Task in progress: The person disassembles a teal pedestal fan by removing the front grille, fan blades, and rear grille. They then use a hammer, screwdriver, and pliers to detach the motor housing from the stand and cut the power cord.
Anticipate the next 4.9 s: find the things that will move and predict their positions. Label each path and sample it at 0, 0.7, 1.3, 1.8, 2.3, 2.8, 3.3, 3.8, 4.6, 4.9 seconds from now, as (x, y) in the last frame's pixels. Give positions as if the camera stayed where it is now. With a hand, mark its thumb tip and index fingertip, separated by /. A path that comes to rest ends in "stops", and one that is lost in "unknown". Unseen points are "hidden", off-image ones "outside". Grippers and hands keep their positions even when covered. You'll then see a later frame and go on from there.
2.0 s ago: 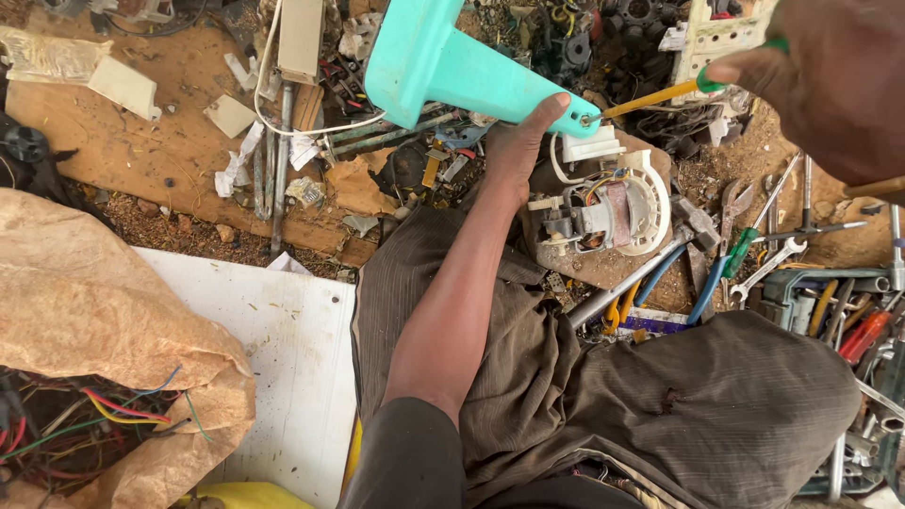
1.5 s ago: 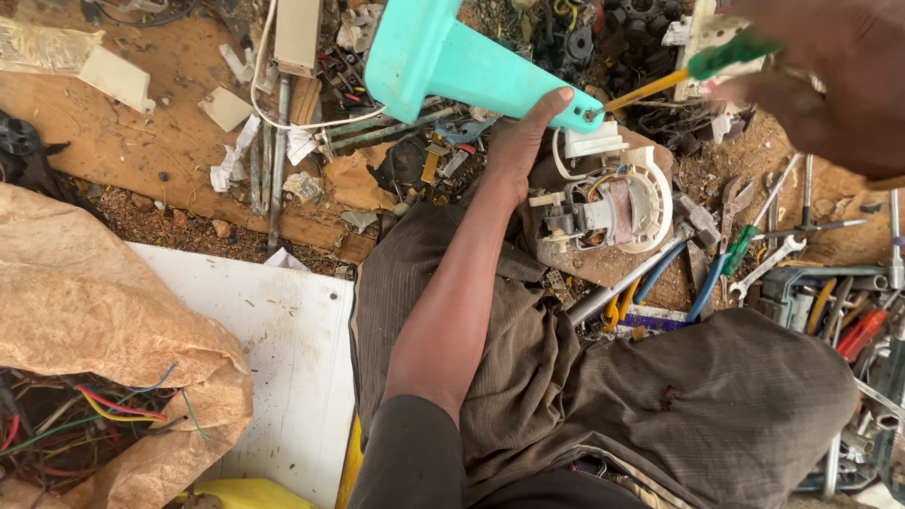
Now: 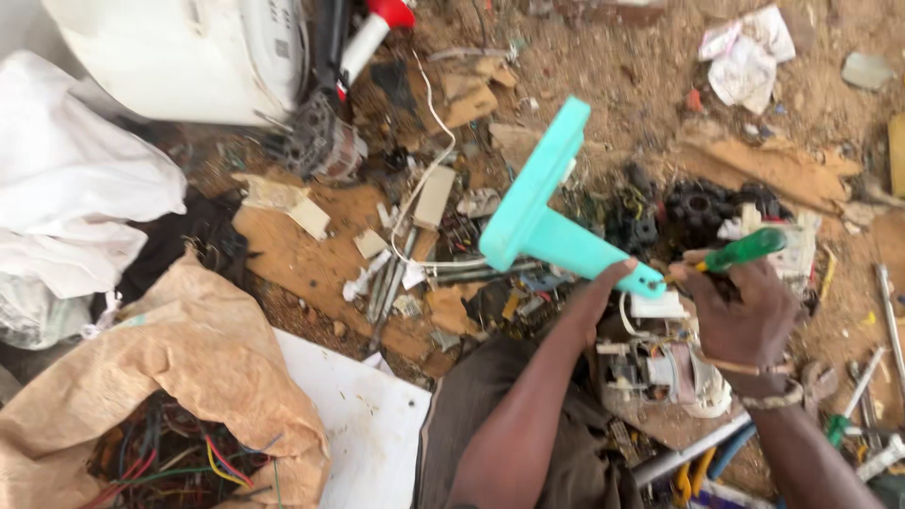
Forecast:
teal fan stand with motor: (568, 245) (561, 247) (560, 248) (568, 240) (577, 237) (587, 245) (538, 251) (547, 251) (606, 252) (601, 260)
green-handled screwdriver with yellow shaft: (711, 262) (744, 262) (785, 295) (840, 469) (705, 340) (696, 407) (555, 458) (634, 478) (673, 400) (726, 393)
left hand: (629, 262)/(617, 267) (627, 269)/(622, 275) (629, 271)/(616, 274) (628, 279)/(632, 269) (622, 300)/(644, 283) (638, 342)/(664, 287) (511, 280)/(574, 261) (519, 276)/(585, 269) (608, 346)/(647, 310) (652, 383)/(648, 313)
right hand: (684, 263)/(694, 252) (685, 281)/(702, 265) (721, 282)/(715, 277) (797, 437)/(795, 427) (655, 372)/(703, 335) (689, 375)/(714, 353) (575, 436)/(572, 409) (614, 440)/(616, 427) (619, 412)/(678, 385) (681, 399)/(740, 389)

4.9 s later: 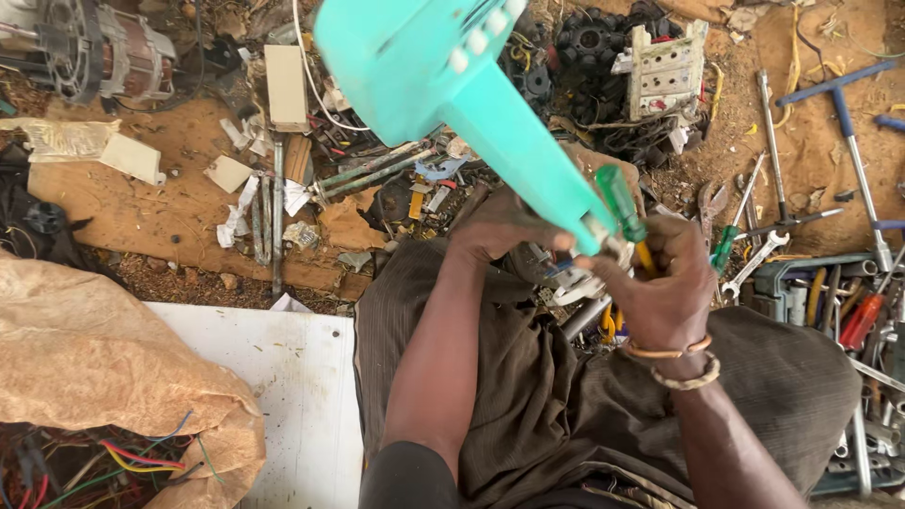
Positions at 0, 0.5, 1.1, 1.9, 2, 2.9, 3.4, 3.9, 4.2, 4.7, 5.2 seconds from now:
teal fan stand with motor: (498, 127) (488, 102) (488, 106) (416, 178) (428, 180) (444, 179) (429, 138) (430, 137) (432, 136) (429, 134) (437, 131)
green-handled screwdriver with yellow shaft: (635, 235) (740, 253) (755, 281) (617, 310) (621, 314) (676, 245) (720, 242) (696, 192) (684, 192) (671, 190) (714, 200)
left hand: (567, 245)/(556, 175) (551, 163)/(535, 133) (541, 192)/(555, 166) (498, 205)/(495, 177) (513, 216)/(508, 172) (534, 226)/(528, 173) (483, 193)/(495, 167) (488, 200)/(504, 167) (488, 201)/(506, 166) (487, 199)/(506, 161) (497, 196)/(514, 153)
right hand: (595, 253)/(647, 227) (713, 254)/(722, 266) (741, 307)/(745, 280) (630, 332)/(609, 325) (627, 340)/(611, 334) (666, 254)/(657, 231) (617, 225)/(605, 194) (571, 261)/(600, 205) (567, 254)/(599, 215) (559, 251)/(604, 238) (592, 232)/(588, 216)

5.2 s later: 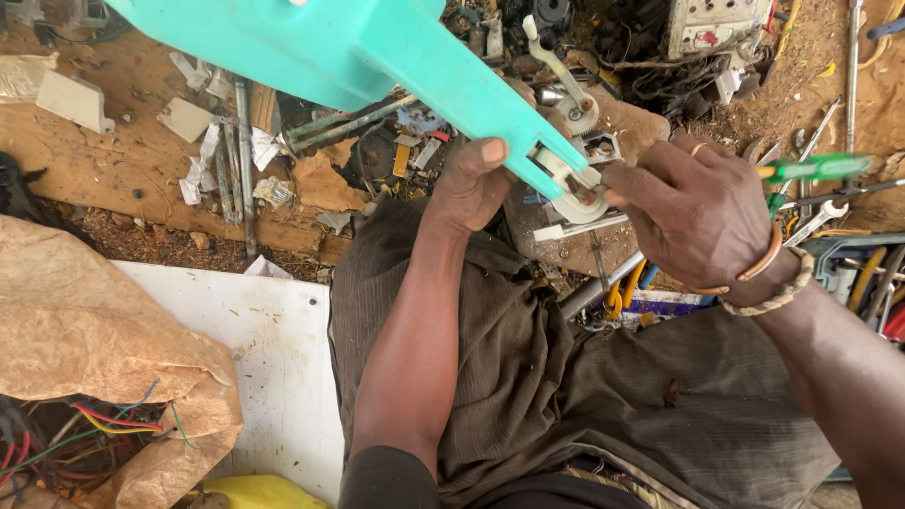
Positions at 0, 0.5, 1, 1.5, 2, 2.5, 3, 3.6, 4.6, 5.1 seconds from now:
teal fan stand with motor: (434, 66) (438, 64) (445, 64) (451, 61) (457, 52) (466, 53) (466, 53) (472, 51) (458, 39) (461, 39)
green-handled screwdriver with yellow shaft: (778, 170) (793, 148) (813, 133) (849, 120) (804, 192) (797, 181) (860, 180) hidden (842, 205) (842, 205)
yellow-handled pliers: (622, 293) (622, 293) (622, 293) (622, 293) (622, 293) (622, 293) (622, 293) (622, 293) (641, 246) (713, 274)
left hand: (503, 153)/(531, 97) (510, 153)/(539, 97) (519, 158)/(547, 103) (523, 146)/(543, 103) (528, 141)/(534, 95) (544, 141)/(549, 94) (547, 140)/(550, 89) (557, 137)/(568, 93) (524, 106)/(538, 71) (538, 111)/(547, 67)
right hand: (617, 200)/(614, 180) (602, 221)/(633, 188) (616, 226)/(636, 186) (625, 216)/(657, 181) (607, 207)/(658, 190) (609, 205)/(659, 188) (631, 214)/(688, 208) (629, 190)/(657, 186) (618, 262)/(635, 262) (757, 315)/(769, 321)

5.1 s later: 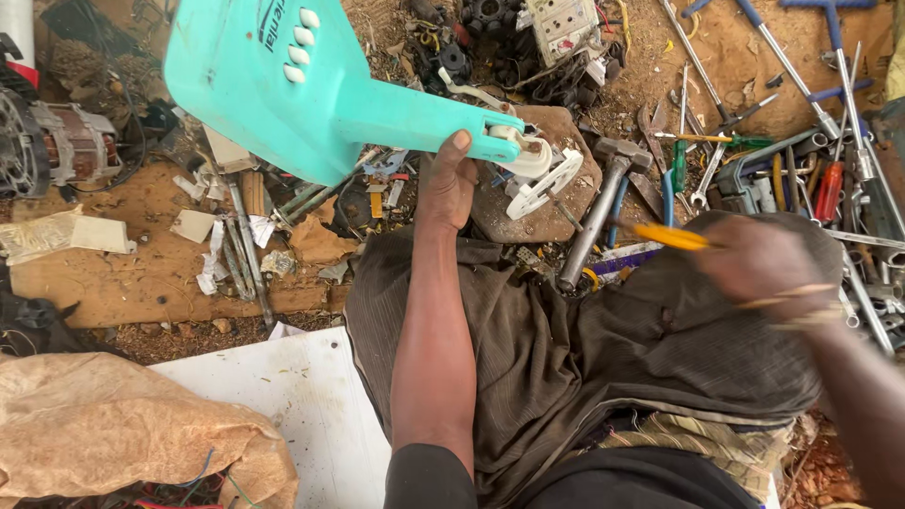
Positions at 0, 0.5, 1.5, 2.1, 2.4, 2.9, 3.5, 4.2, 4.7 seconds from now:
yellow-handled pliers: (665, 236) (661, 287) (553, 253) (558, 250) (558, 248) (584, 249) (644, 257) (561, 276) (563, 261)
left hand: (463, 144)/(461, 116) (463, 144)/(461, 115) (513, 163)/(494, 128) (513, 163)/(496, 129) (513, 164)/(499, 130) (506, 169)/(491, 129) (495, 166)/(485, 130) (501, 165)/(491, 129) (503, 168)/(493, 133)
right hand: (709, 252)/(722, 255) (690, 343)/(630, 300) (557, 275)/(537, 239) (561, 259)/(538, 239) (560, 256)/(533, 240) (588, 258)/(555, 251) (646, 267)/(628, 278) (564, 288)/(546, 256) (568, 267)/(542, 245)

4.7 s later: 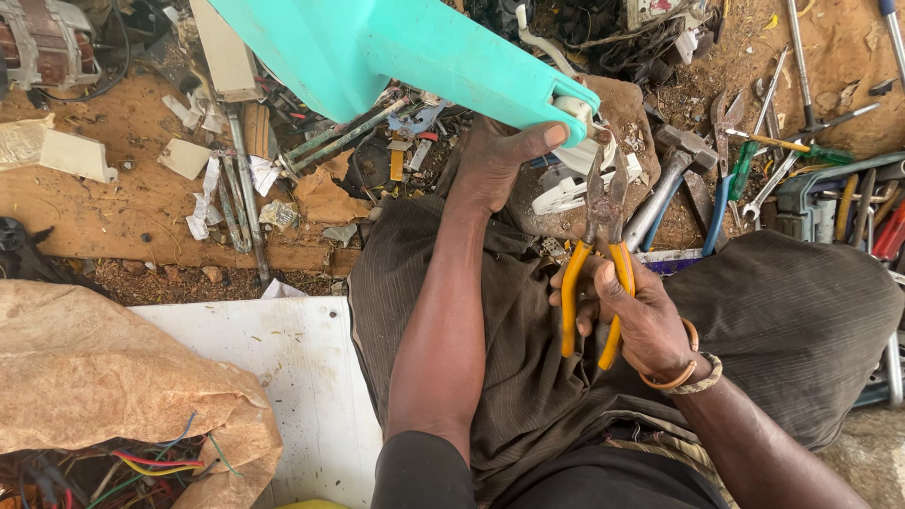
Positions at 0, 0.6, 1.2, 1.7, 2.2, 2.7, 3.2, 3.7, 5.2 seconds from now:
teal fan stand with motor: (438, 52) (438, 54) (431, 52) (429, 56) (442, 60) (452, 56) (451, 57) (446, 59) (480, 39)
yellow-handled pliers: (598, 254) (605, 251) (663, 250) (638, 261) (693, 183) (676, 116) (669, 120) (656, 124) (754, 238)
left hand: (558, 140)/(550, 93) (557, 143)/(546, 92) (547, 142)/(543, 94) (553, 142)/(548, 97) (575, 143)/(556, 92) (586, 142)/(554, 87) (587, 145)/(567, 93) (604, 143)/(531, 89) (612, 142)/(571, 76)
right hand: (608, 267)/(579, 233) (604, 264)/(574, 238) (666, 259)/(639, 253) (643, 282)/(618, 281) (638, 206)/(666, 165) (616, 150)/(671, 116) (624, 143)/(673, 124) (618, 143)/(665, 125) (746, 258)/(727, 210)

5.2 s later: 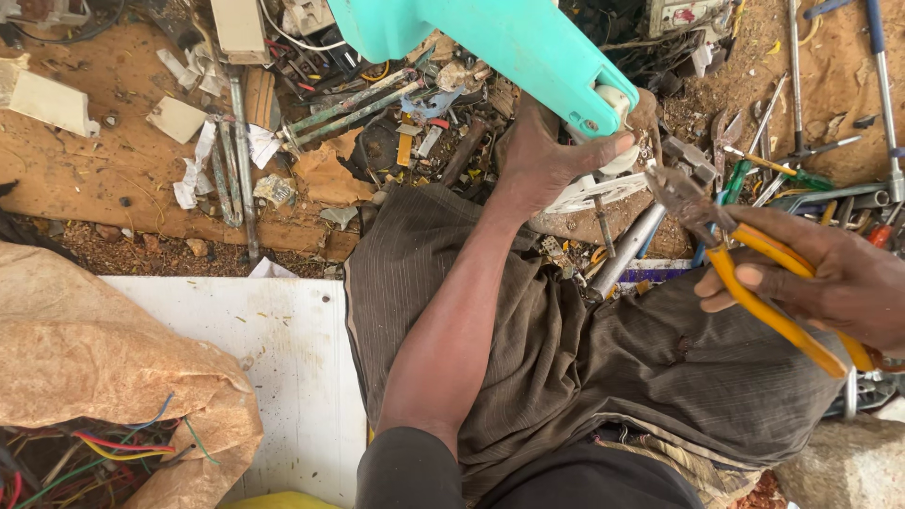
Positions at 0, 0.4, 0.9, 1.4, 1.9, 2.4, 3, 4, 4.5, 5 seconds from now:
yellow-handled pliers: (742, 254) (733, 251) (761, 217) (770, 216) (774, 215) (770, 215) (768, 221) (718, 127) (691, 123) (616, 208)
left hand: (625, 148)/(587, 79) (630, 150)/(598, 82) (635, 152)/(577, 65) (636, 152)/(584, 67) (637, 155)/(577, 66) (635, 148)/(594, 77) (628, 143)/(586, 85) (634, 153)/(577, 78) stops
right hand: (735, 273)/(718, 226) (736, 268)/(713, 222) (774, 225)/(754, 179) (781, 222)/(764, 174) (790, 224)/(768, 182) (782, 227)/(760, 186) (785, 220)/(769, 178) (655, 151)/(737, 84) (649, 150)/(727, 99) (643, 195)/(641, 169)

